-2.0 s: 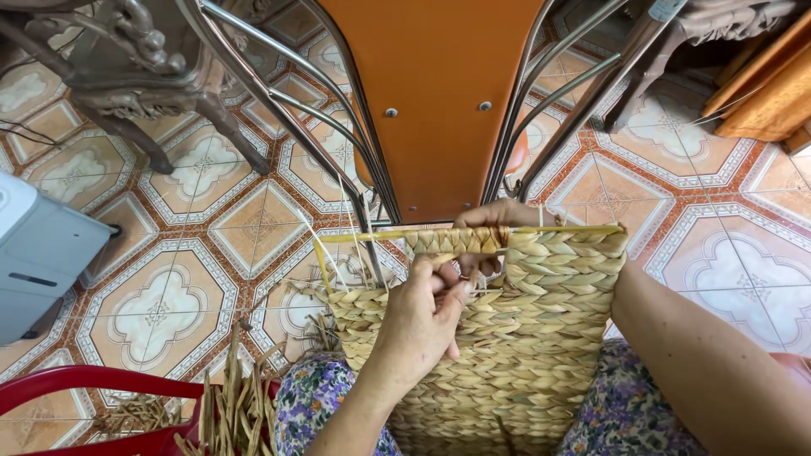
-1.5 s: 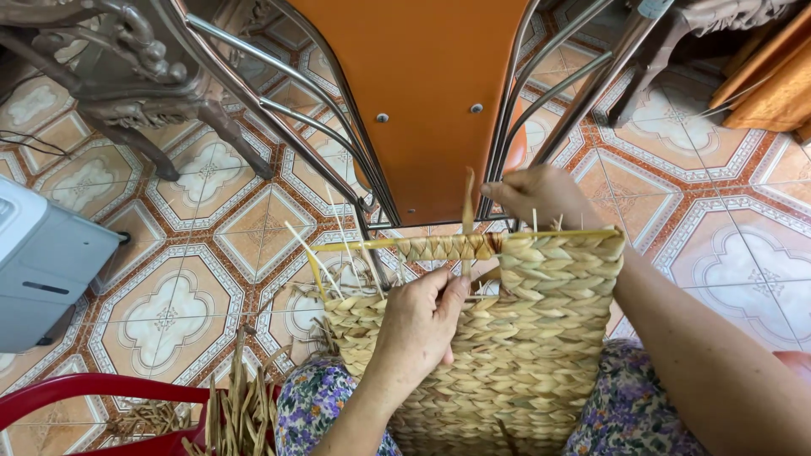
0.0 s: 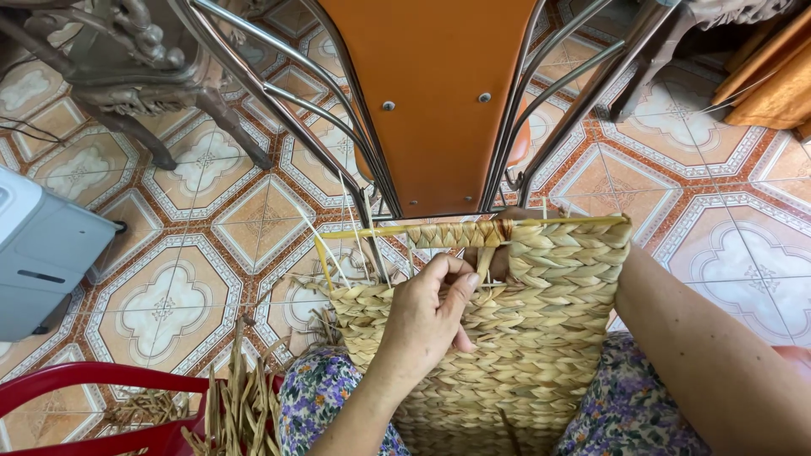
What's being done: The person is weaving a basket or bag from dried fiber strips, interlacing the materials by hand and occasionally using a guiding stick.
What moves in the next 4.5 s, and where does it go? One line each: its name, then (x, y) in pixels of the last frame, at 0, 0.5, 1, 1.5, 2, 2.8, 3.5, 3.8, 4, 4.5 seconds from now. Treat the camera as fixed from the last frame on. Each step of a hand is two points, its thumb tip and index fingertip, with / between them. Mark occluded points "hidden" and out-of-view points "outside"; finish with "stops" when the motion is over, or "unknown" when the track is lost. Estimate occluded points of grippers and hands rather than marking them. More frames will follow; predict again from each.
woven fiber basket panel: (492, 336) (485, 349) (481, 347) (477, 344) (480, 351) (486, 336) (490, 343) stops
short dried fiber strip: (484, 261) (487, 270) (504, 313) (508, 310) (498, 261) (494, 252) (489, 266) (491, 269) stops
left hand: (479, 281)/(476, 287) (474, 279)/(470, 304) (473, 278)/(470, 279) (471, 276)/(469, 275) (495, 313)/(497, 296) (482, 275)/(469, 276) (482, 280)/(490, 284) (506, 302)/(500, 296) (504, 304)/(495, 296) (504, 301)/(483, 288)
right hand: (513, 226)/(489, 215) (501, 327)/(492, 296) (570, 364)/(566, 355) (538, 354)/(527, 339) (508, 239)/(500, 224) (488, 253)/(475, 233) (506, 237)/(491, 226) (501, 219)/(491, 218) (500, 255)/(483, 247) (520, 243)/(486, 250)

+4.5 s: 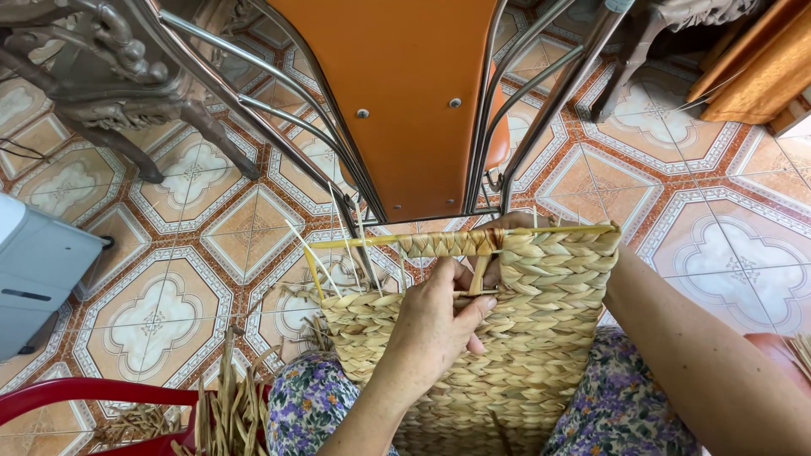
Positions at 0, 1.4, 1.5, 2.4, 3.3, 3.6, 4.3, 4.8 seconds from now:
woven fiber basket panel: (482, 342) (466, 356) (466, 352) (467, 344) (479, 350) (474, 342) stops
short dried fiber strip: (480, 271) (481, 271) (490, 308) (483, 241) (491, 267) (486, 266) (489, 267) (491, 272)
left hand: (490, 301)/(470, 289) (473, 278)/(474, 293) (472, 277)/(470, 284) (484, 285)/(485, 288) (487, 289)/(480, 304) (476, 286)/(478, 290) (499, 297)/(475, 284) (494, 300)/(480, 290)
right hand: (506, 243)/(473, 251) (505, 317)/(493, 295) (513, 354)/(509, 341) (594, 82)/(580, 91) (507, 239)/(490, 228) (502, 244)/(484, 223) (509, 234)/(495, 234) (527, 213)/(515, 215)

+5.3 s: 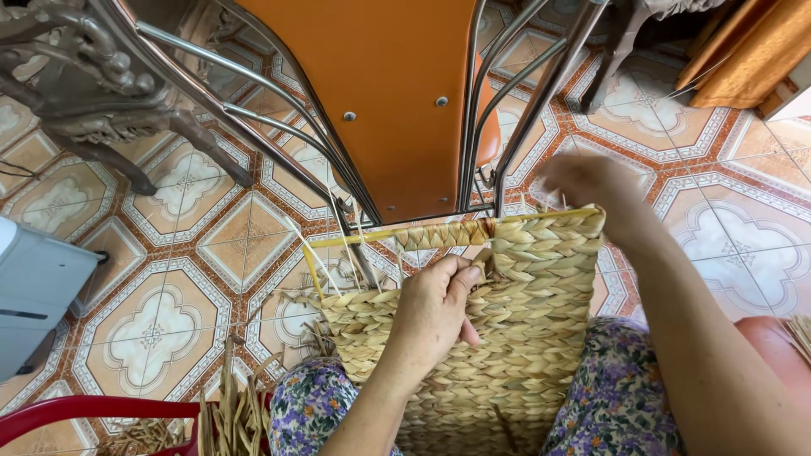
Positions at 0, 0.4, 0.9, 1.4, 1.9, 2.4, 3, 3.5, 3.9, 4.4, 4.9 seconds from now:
short dried fiber strip: (483, 260) (491, 270) (506, 300) (491, 257) (495, 266) hidden hidden (481, 276) (485, 276) stops
left hand: (479, 274)/(484, 284) (486, 272)/(487, 291) (487, 277)/(490, 281) (490, 294)/(482, 277) (490, 276)/(493, 268) (471, 276)/(469, 259) (483, 293)/(487, 278) (494, 285)/(491, 277) (500, 286)/(491, 282) stops
right hand: (554, 173)/(541, 178) (508, 306)/(501, 287) (562, 332)/(562, 329) (507, 219)/(506, 215) (540, 153)/(521, 153) (529, 232)/(509, 228) (546, 256)/(527, 231) (529, 253)/(514, 234) (537, 253)/(529, 220) (515, 222)/(494, 218) (527, 240)/(495, 220)

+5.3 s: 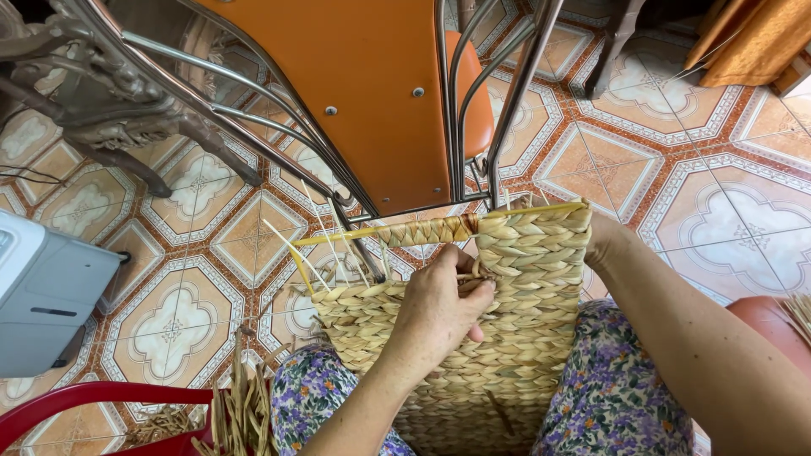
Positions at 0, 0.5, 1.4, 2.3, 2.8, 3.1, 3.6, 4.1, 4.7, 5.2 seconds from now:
woven fiber basket panel: (464, 329) (464, 327) (466, 330) (460, 348) (458, 351) (454, 355) (454, 357) (452, 357) (453, 340) (454, 333)
short dried fiber strip: (476, 275) (476, 276) (489, 282) (478, 288) (471, 288) (464, 291) (465, 288) (463, 286) (473, 266) (476, 265)
left hand: (489, 285)/(474, 279) (493, 282)/(464, 268) (497, 280)/(485, 287) (468, 303)/(466, 270) (458, 307)/(442, 296) (454, 299)/(450, 286) (458, 301)/(447, 284) (283, 230)/(294, 217) (457, 279)/(479, 275) (462, 284)/(472, 288)
right hand: (515, 228)/(492, 223) (526, 232)/(507, 225) (531, 235)/(517, 217) (524, 307)/(508, 292) (510, 296)/(504, 279) (491, 301)/(488, 285) (485, 325)/(467, 305) (476, 303)/(478, 297) (472, 297)/(475, 282) (562, 281)/(574, 265)

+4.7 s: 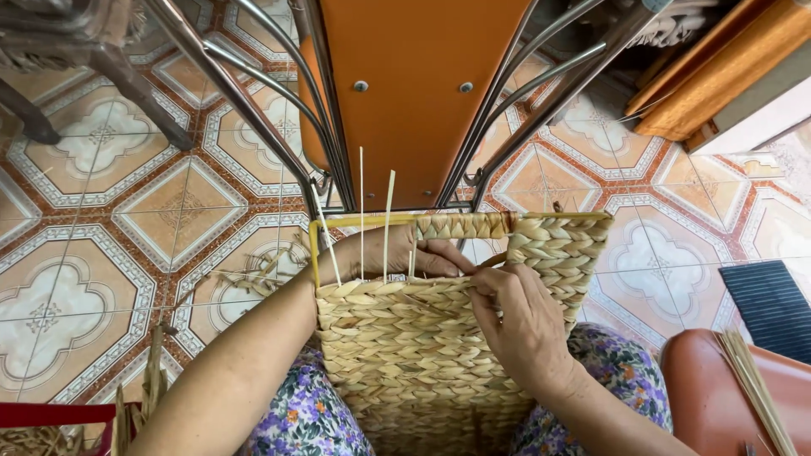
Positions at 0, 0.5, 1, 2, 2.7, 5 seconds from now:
woven fiber basket panel: (450, 334) (449, 328) (461, 329) (471, 319) (490, 329) hidden
short dried fiber strip: (492, 261) (486, 259) (505, 253) (505, 253) (516, 248) hidden
left hand: (454, 273)/(470, 270) (458, 278)/(464, 283) (446, 265)/(461, 270) (466, 333)/(455, 302) (527, 269)/(514, 240) outside
right hand: (475, 291)/(486, 277) (561, 281)/(577, 266) (517, 327)/(514, 304) (563, 250)/(532, 227) (554, 261)/(534, 226) unknown

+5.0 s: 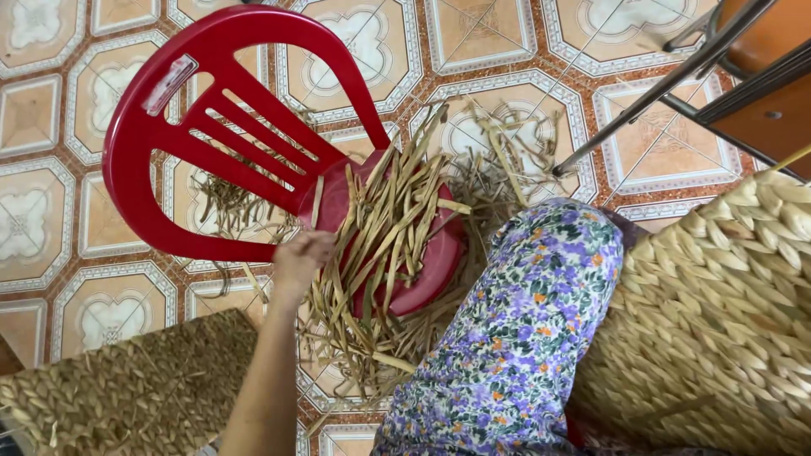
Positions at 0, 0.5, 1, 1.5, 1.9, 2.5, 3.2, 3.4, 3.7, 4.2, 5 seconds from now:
woven fiber basket panel: hidden hidden (744, 299) outside outside outside outside outside outside outside outside
long dried fiber strip: hidden (349, 215) (283, 147) outside outside outside outside outside outside outside outside
left hand: (326, 241)/(332, 238) (357, 222)/(347, 218) (279, 184)/(286, 185) (791, 389)/(808, 371) outside outside outside outside outside outside outside

